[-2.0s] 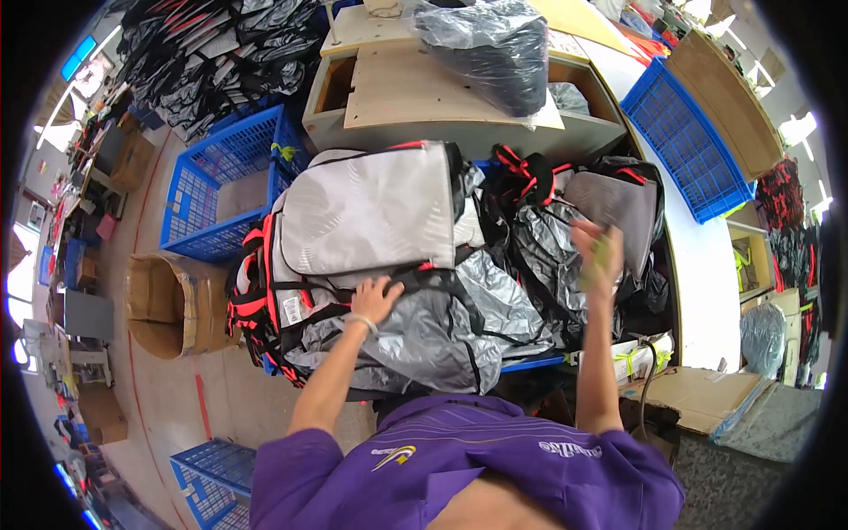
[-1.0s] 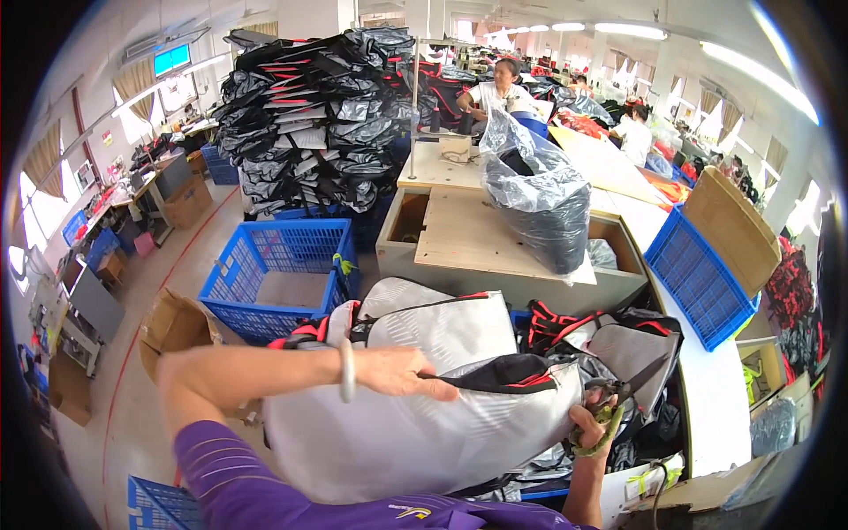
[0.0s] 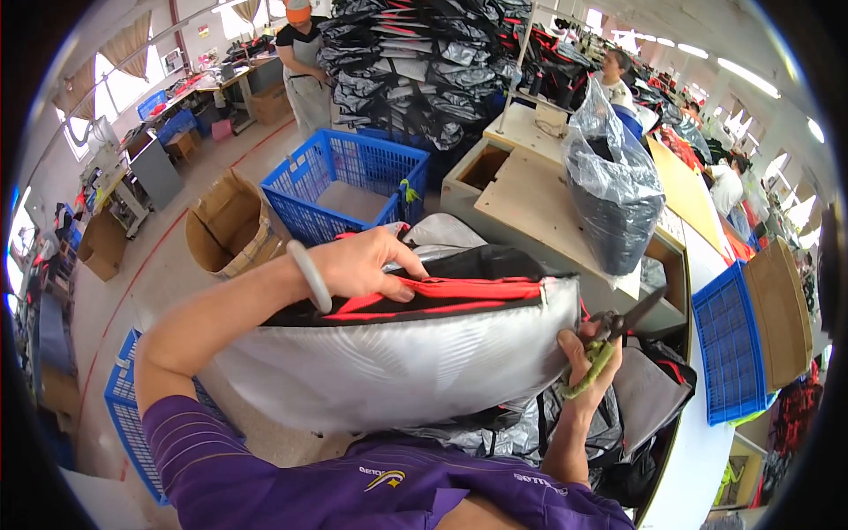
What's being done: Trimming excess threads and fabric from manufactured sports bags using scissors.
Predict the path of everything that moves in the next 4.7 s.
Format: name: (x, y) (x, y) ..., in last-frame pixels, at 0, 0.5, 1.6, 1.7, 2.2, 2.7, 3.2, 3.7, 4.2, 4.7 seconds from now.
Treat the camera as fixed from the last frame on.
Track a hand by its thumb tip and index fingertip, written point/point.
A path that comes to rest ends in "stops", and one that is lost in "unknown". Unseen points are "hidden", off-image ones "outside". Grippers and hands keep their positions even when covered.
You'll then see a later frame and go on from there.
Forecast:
scissors with green-wrapped handles: (611, 331) (530, 301) (526, 259) (519, 259) (516, 266) (491, 272) (455, 280) (477, 265) hidden hidden
grey, black and red sports bag: (404, 351) (427, 365) (416, 338) (413, 338) (408, 340) (395, 340) (385, 347) (374, 350) (361, 389) (362, 366)
left hand: (412, 303)/(425, 287) (404, 336)/(413, 326) (399, 292)/(398, 298) (397, 294)/(398, 299) (396, 299)/(397, 297) (395, 304)/(397, 294) (396, 308)/(399, 290) (406, 304)/(402, 303) (357, 319)/(343, 324) unknown
right hand: (564, 336)/(589, 330) (503, 324)/(533, 304) (525, 281)/(544, 245) (528, 284)/(537, 243) (528, 285)/(529, 249) (511, 299)/(508, 258) (475, 310)/(474, 263) (463, 286)/(474, 255) (459, 251)/(461, 236) (467, 247)/(471, 233)

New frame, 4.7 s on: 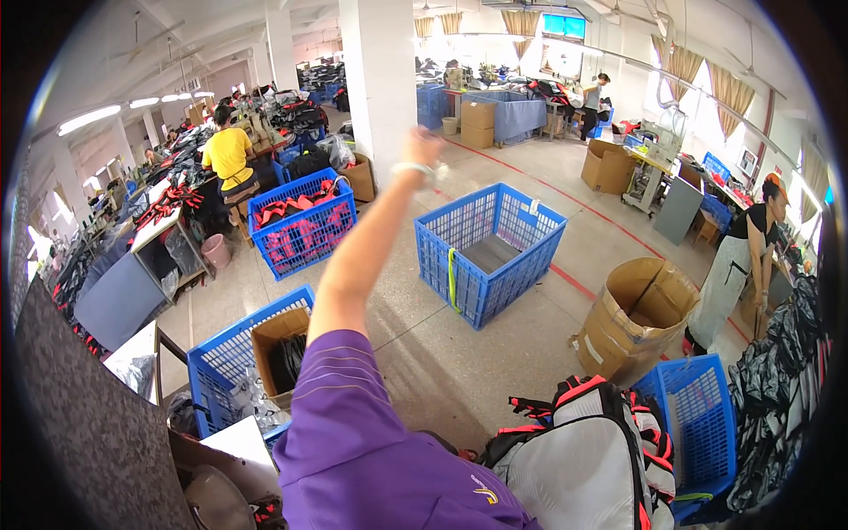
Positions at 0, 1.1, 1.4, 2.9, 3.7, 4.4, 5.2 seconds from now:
grey, black and red sports bag: (576, 477) (574, 509) (576, 522) outside outside outside outside
left hand: (449, 149)/(436, 137) (390, 100)/(385, 98) (544, 117)/(547, 115) (649, 182)/(647, 179) outside/(614, 529) outside/(640, 521) (624, 509)/(636, 509)

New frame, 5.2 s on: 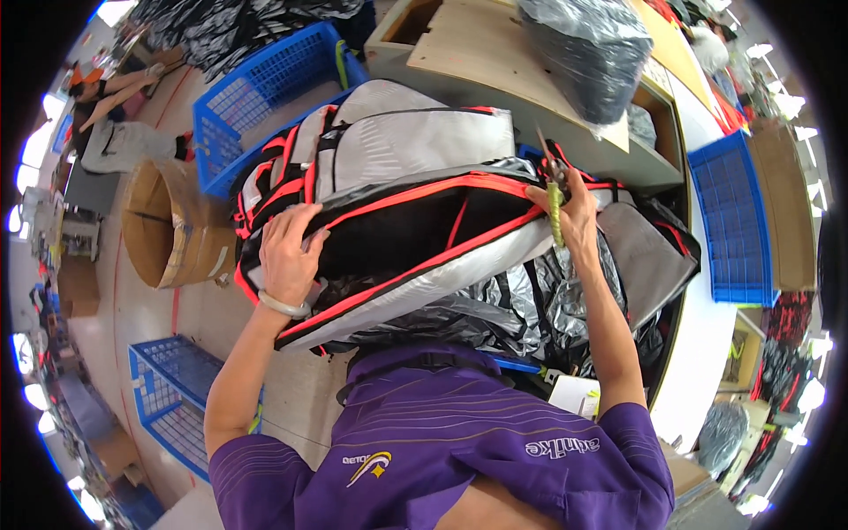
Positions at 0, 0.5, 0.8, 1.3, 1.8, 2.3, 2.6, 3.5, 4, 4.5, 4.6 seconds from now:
scissors with green-wrapped handles: (553, 183) (441, 153) (388, 198) (392, 218) (395, 218) (588, 188) (502, 222) (523, 221) (762, 352) (584, 215) (586, 216)
grey, black and red sports bag: (411, 258) (399, 274) (402, 275) (402, 287) (406, 288) (371, 221) (396, 217) (323, 308) (124, 514) (437, 238) (434, 236)
left hand: (325, 233)/(319, 216) (318, 253)/(323, 255) (322, 259)/(325, 258) (325, 276)/(324, 280) (327, 281)/(325, 281) (211, 179)/(218, 174) (388, 272)/(388, 265) (382, 274)/(357, 238) (335, 369)/(303, 357) (400, 204)/(392, 205) (410, 206)/(403, 207)
right hand: (530, 192)/(560, 188) (442, 198)/(449, 138) (409, 232)/(402, 175) (415, 253)/(412, 196) (422, 249)/(424, 197) (561, 177)/(573, 175) (492, 227)/(507, 222) (475, 265)/(497, 190) (684, 319)/(730, 292) (544, 220)/(569, 217) (546, 216)/(571, 212)

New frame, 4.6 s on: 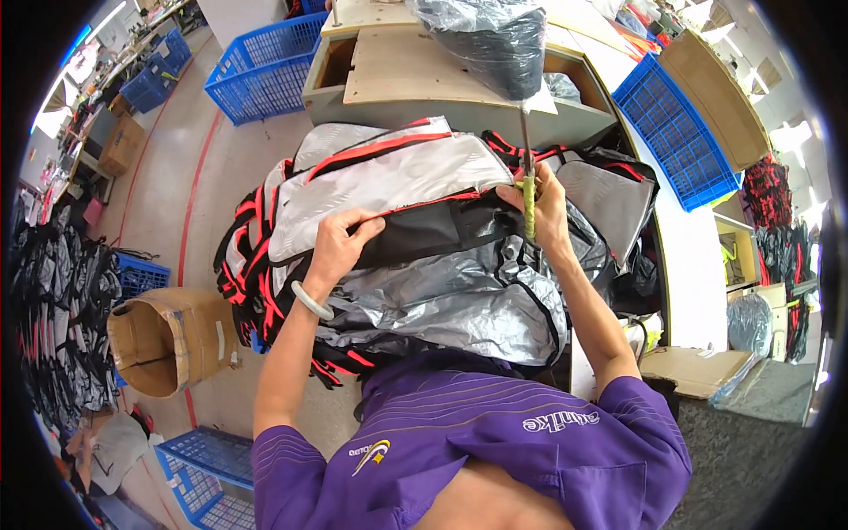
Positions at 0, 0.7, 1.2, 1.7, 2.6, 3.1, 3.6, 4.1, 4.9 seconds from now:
scissors with green-wrapped handles: (529, 179) (450, 187) (453, 198) (447, 206) (421, 259) (393, 216) (435, 223) (424, 227) (409, 232)
grey, black and red sports bag: (411, 232) (377, 229) (380, 236) (370, 261) (399, 249) stops
left hand: (383, 224)/(378, 227) (397, 230)/(375, 237) (403, 235)/(382, 239) (426, 242)/(406, 243) (390, 300)/(386, 286) (379, 270)/(370, 266) (368, 256)/(350, 263) (372, 255)/(352, 262) (374, 258)/(334, 241)
right hand: (496, 192)/(516, 181) (466, 215)/(463, 168) (475, 223)/(472, 180) (455, 231)/(451, 204) (423, 286)/(421, 259) (388, 252)/(395, 231) (446, 254)/(448, 214) (440, 255)/(447, 216) (430, 262)/(428, 219)

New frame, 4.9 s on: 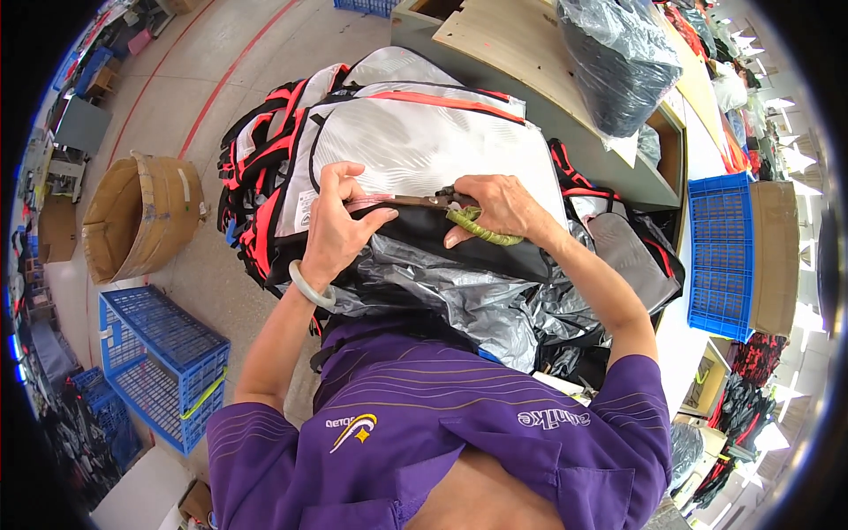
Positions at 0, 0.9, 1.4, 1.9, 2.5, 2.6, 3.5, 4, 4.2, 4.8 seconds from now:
scissors with green-wrapped handles: (445, 203) (644, 233) (665, 447) (553, 158) (533, 258) (560, 287) (541, 269) (565, 212) (521, 173) (563, 185)
grey, black and red sports bag: (417, 201) (486, 212) (651, 281) (611, 281) stops
grey, black and red sports bag: hidden hidden (431, 197) (402, 174) (408, 201) (429, 220) (397, 283) (341, 326) (381, 291) (401, 294)
left hand: (395, 213)/(361, 172) (355, 122)/(377, 99) (612, 234)/(645, 214) (396, 284)/(403, 259) (397, 154)/(426, 118) (393, 189)/(433, 148) (365, 211)/(371, 196) (387, 218)/(379, 175) (355, 213)/(352, 179) (375, 215)/(374, 222)
right hand: (450, 245)/(471, 200) (628, 218)/(636, 227) (679, 428)/(678, 442) (552, 155)/(565, 162) (500, 256)/(529, 239) (522, 280)/(554, 268) (513, 270)/(545, 268) (529, 193)/(557, 165) (479, 185)/(515, 179) (549, 216)/(593, 172)

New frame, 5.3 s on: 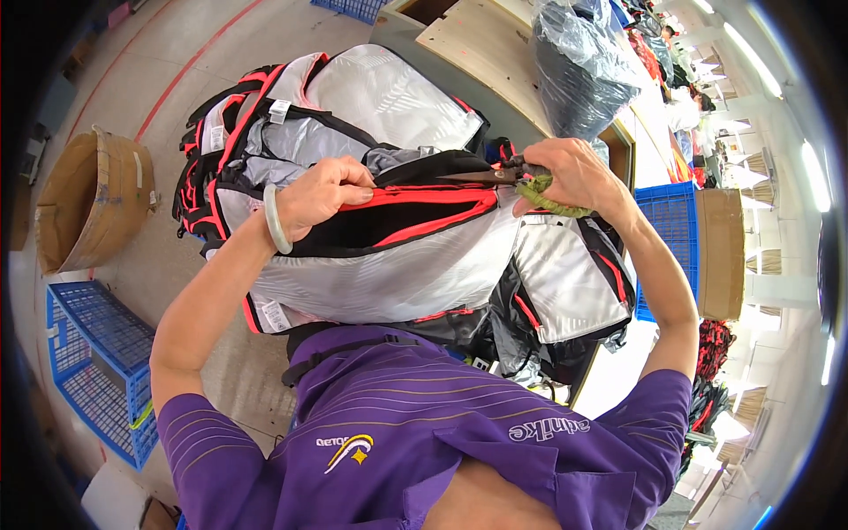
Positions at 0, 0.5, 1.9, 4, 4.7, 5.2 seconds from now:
scissors with green-wrapped handles: (513, 176) (516, 182) (484, 149) (392, 151) (416, 179) (419, 182)
grey, black and red sports bag: (384, 252) (385, 242) (321, 268) (374, 260) (402, 259) (405, 254)
left hand: (369, 197)/(369, 204) (368, 199)/(370, 202) (381, 182)/(379, 184) (346, 193)/(337, 189) (335, 222)/(331, 227) (340, 222)/(334, 224)
right hand: (524, 214)/(533, 169) (533, 217)/(546, 178) (475, 183)/(493, 146) (379, 154)/(383, 139) (439, 218)/(433, 165) (440, 216)/(445, 168)

